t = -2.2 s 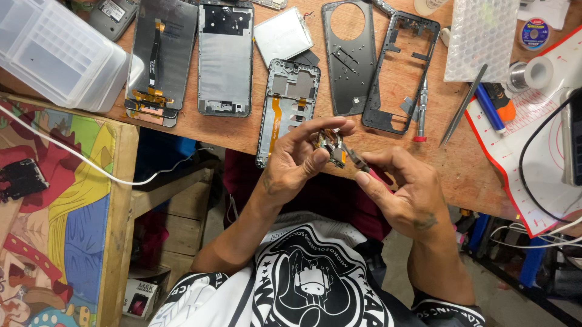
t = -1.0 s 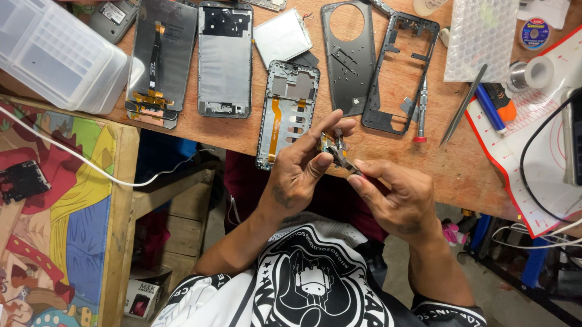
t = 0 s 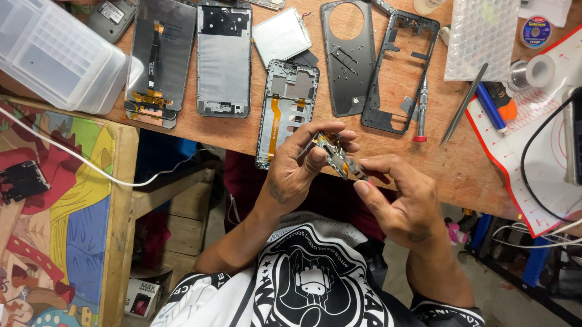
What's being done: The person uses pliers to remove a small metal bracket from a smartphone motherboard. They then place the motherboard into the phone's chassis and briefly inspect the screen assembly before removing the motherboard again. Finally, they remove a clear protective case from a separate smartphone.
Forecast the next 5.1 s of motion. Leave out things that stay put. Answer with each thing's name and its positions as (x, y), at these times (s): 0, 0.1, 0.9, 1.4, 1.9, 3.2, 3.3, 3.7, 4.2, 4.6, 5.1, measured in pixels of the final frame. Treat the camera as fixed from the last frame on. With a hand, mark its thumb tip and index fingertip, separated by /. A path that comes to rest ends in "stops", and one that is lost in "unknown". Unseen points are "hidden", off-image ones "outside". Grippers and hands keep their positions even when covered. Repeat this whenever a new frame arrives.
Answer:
smartphone motherboard: (332, 154) (333, 155) (334, 156) (335, 163) (333, 168) (325, 162) (325, 162) (328, 162) (329, 165) (329, 165) (324, 166)
red-handled pliers: (355, 169) (351, 170) (346, 166) (349, 171) (350, 173) (350, 171) (349, 169) (344, 165) (345, 168) (351, 169) (391, 162)
small metal bracket: hidden hidden hidden hidden hidden (331, 154) (331, 154) (332, 152) (333, 154) (338, 157) (376, 151)
left hand: (319, 155)/(340, 126) (324, 159)/(342, 128) (325, 161)/(336, 112) (324, 149)/(353, 131) (325, 149)/(359, 143) (304, 138)/(346, 147) (305, 138)/(346, 144) (305, 139)/(347, 138) (311, 139)/(346, 149) (320, 139)/(351, 159) (316, 139)/(344, 161)
right hand: (360, 182)/(365, 164) (356, 183)/(362, 162) (342, 176)/(358, 161) (358, 180)/(354, 178) (362, 178)/(360, 190) (358, 185)/(356, 166) (355, 183)/(359, 162) (342, 174)/(357, 158) (349, 179)/(353, 165) (358, 176)/(356, 168) (401, 173)/(400, 165)

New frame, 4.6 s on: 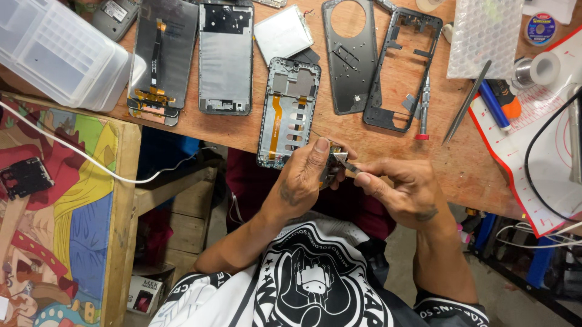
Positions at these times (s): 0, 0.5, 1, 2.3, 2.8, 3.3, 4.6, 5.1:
smartphone motherboard: (331, 164) (326, 166) (327, 157) (342, 146) (341, 134) (340, 131) (340, 162) (345, 171)
red-handled pliers: (353, 169) (393, 162) (392, 155) (383, 168) (409, 167) (388, 166) (392, 175) (390, 174)
small metal bracket: (340, 156) (380, 150) (377, 145) hidden (382, 140) stops
left hand: (322, 139)/(353, 159) (318, 138)/(346, 160) (302, 127)/(352, 133) (369, 152)/(368, 147) (362, 131)/(364, 127) (306, 120)/(345, 97) (323, 139)/(355, 124) (332, 142)/(364, 127)
right hand: (361, 176)/(359, 168) (404, 173)/(403, 165) (391, 166)/(400, 152) (390, 193)/(379, 152) (408, 188)/(412, 147) (379, 180)/(385, 151) (371, 184)/(386, 163) (367, 191)/(377, 172)

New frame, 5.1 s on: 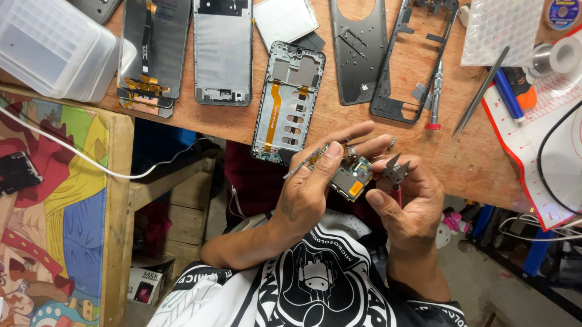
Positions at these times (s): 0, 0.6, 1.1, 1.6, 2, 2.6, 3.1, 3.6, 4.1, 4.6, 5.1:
smartphone motherboard: (347, 174) (337, 175) (357, 163) (335, 159) (345, 162) (337, 152) (335, 151) (332, 151) (320, 147) (317, 134) (319, 134)
red-handled pliers: (395, 175) (380, 181) (394, 156) (389, 196) (362, 204) (387, 174) (369, 175) (370, 172) (382, 172) (354, 152) (346, 150)
left hand: (334, 144)/(368, 126) (336, 149)/(368, 119) (361, 195)/(345, 114) (321, 181)/(344, 135) (315, 170)/(353, 147) (339, 157)/(349, 146) (338, 159)/(338, 126) (339, 159)/(339, 131) (337, 156)/(325, 136) (329, 140)/(316, 102) (328, 144)/(317, 104)
right hand: (370, 194)/(380, 173) (358, 193)/(383, 171) (376, 175)/(377, 139) (358, 197)/(394, 176) (352, 185)/(359, 183) (357, 175)/(376, 154) (346, 178)/(358, 152) (350, 184)/(358, 155) (363, 178)/(373, 146) (347, 168)/(374, 150) (341, 167)/(365, 153)

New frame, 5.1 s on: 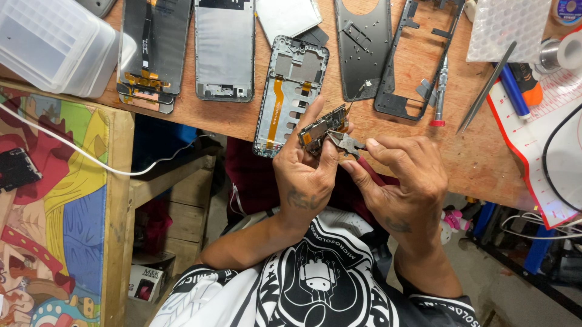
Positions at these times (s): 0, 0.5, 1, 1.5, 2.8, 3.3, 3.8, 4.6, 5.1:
smartphone motherboard: (323, 130) (324, 132) (328, 132) (333, 129) (336, 140) (339, 143) (336, 140) (345, 141) (345, 140)
red-handled pliers: (350, 146) (351, 147) (354, 147) (358, 145) (351, 152) (355, 156) (366, 157) stops
left hand: (332, 139)/(321, 98) (333, 139)/(333, 107) (333, 141)/(335, 111) (330, 161)/(335, 112) (318, 111)/(353, 119) (323, 114)/(356, 123) (321, 114)/(357, 118) (330, 121)/(366, 124) (328, 118)/(363, 121)
right hand: (345, 163)/(370, 149) (348, 164)/(371, 150) (352, 165)/(373, 149) (362, 159)/(378, 145) (346, 163)/(369, 163) (349, 166)/(373, 162) (359, 169)/(386, 156) (368, 171)/(385, 160) (365, 164)/(383, 158)

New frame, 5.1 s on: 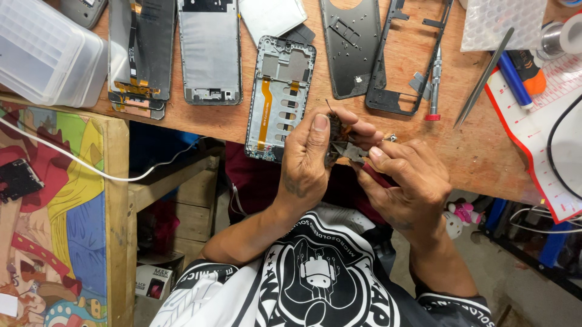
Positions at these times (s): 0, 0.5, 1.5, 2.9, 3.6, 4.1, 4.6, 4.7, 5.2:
smartphone motherboard: (336, 140) (334, 145) (333, 150) (331, 159) (330, 161) (329, 160) (322, 148) stops
red-handled pliers: (356, 154) (351, 156) (353, 162) (355, 169) (357, 173) (357, 176) (360, 165) (357, 164) (348, 161)
left hand: (317, 118)/(354, 120) (315, 117)/(350, 124) (319, 117)/(352, 127) (303, 133)/(355, 158) (303, 125)/(356, 159) (303, 121)/(355, 159) (289, 115)/(351, 134) (289, 113)/(347, 128) (292, 112)/(351, 124)
right hand: (358, 163)/(375, 157) (350, 165)/(373, 161) (347, 163)/(374, 162) (348, 178)/(371, 164) (356, 178)/(376, 166) (357, 180)/(376, 169) (357, 173)/(380, 156) (352, 174)/(376, 155) (345, 173)/(366, 153)

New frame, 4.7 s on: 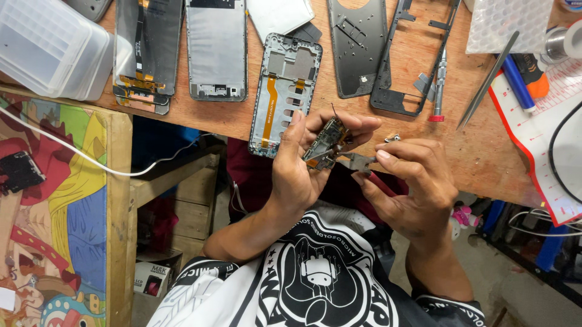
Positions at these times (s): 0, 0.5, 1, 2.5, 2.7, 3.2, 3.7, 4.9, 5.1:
smartphone motherboard: (325, 144) (324, 146) (324, 150) (324, 146) (317, 136) (315, 142) (317, 144) (314, 137) (313, 137)
red-handled pliers: (361, 163) (352, 161) (349, 163) (384, 170) (370, 175) (345, 170) (333, 171) (344, 167) (346, 166)
left hand: (294, 111)/(352, 128) (297, 110)/(356, 123) (305, 114)/(344, 131) (297, 127)/(342, 129) (297, 120)/(321, 106) (305, 123)/(309, 127) (308, 146)/(313, 147) (320, 122)/(333, 104) (315, 125)/(338, 110)
right hand: (356, 173)/(381, 155) (348, 173)/(371, 153) (349, 173)/(368, 158) (367, 178)/(386, 151) (357, 189)/(365, 162) (335, 183)/(343, 156) (326, 187)/(334, 158) (343, 178)/(340, 163) (348, 179)/(336, 168)

